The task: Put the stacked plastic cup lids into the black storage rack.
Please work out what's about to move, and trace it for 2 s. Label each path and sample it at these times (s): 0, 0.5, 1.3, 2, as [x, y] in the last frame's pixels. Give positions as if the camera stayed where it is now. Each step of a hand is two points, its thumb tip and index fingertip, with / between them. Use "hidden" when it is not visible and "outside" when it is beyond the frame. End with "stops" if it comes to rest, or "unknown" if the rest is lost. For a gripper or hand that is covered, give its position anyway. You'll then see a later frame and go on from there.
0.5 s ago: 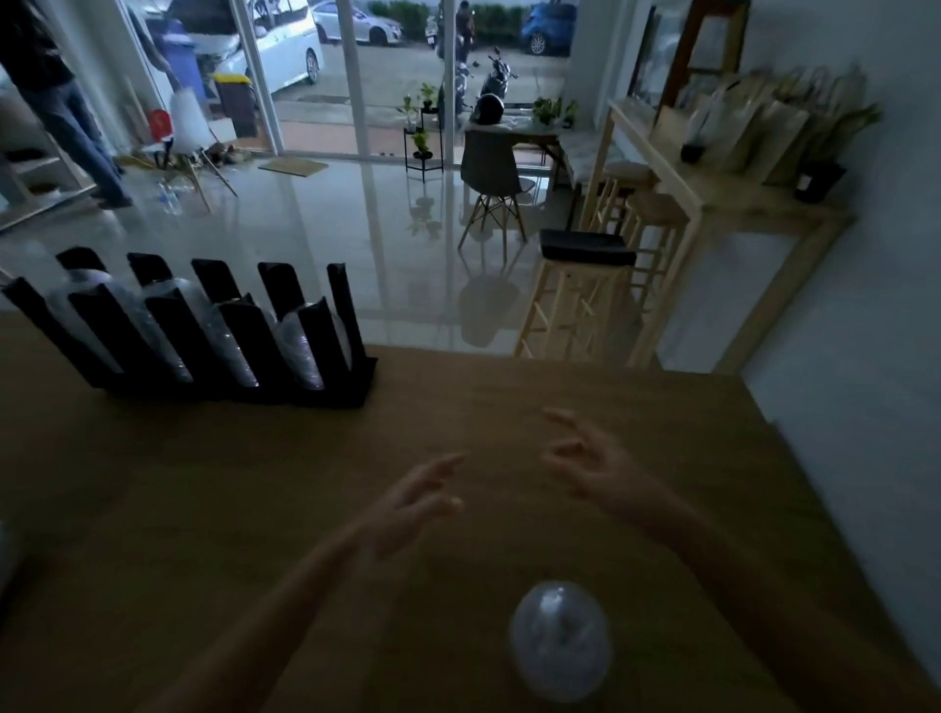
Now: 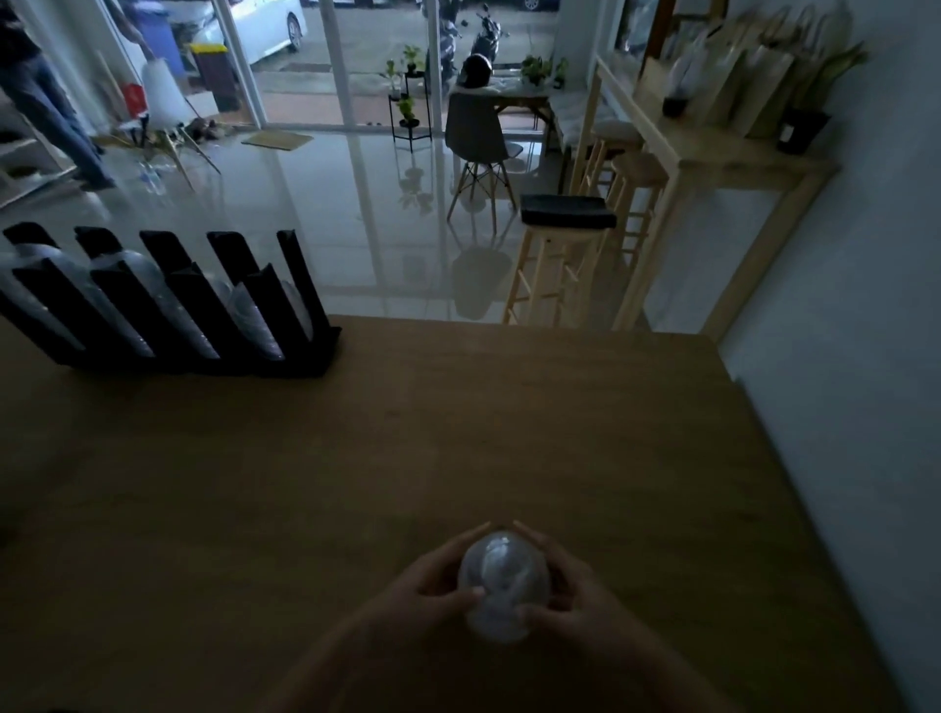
stack of clear plastic cup lids: [503, 585] [471, 552] [321, 444] [190, 203]
left hand: [482, 595]/[482, 532] [458, 578]/[464, 509] [318, 485]/[339, 424] [195, 249]/[200, 191]
right hand: [512, 618]/[515, 530] [484, 582]/[500, 509] [347, 495]/[368, 428] [219, 243]/[245, 183]

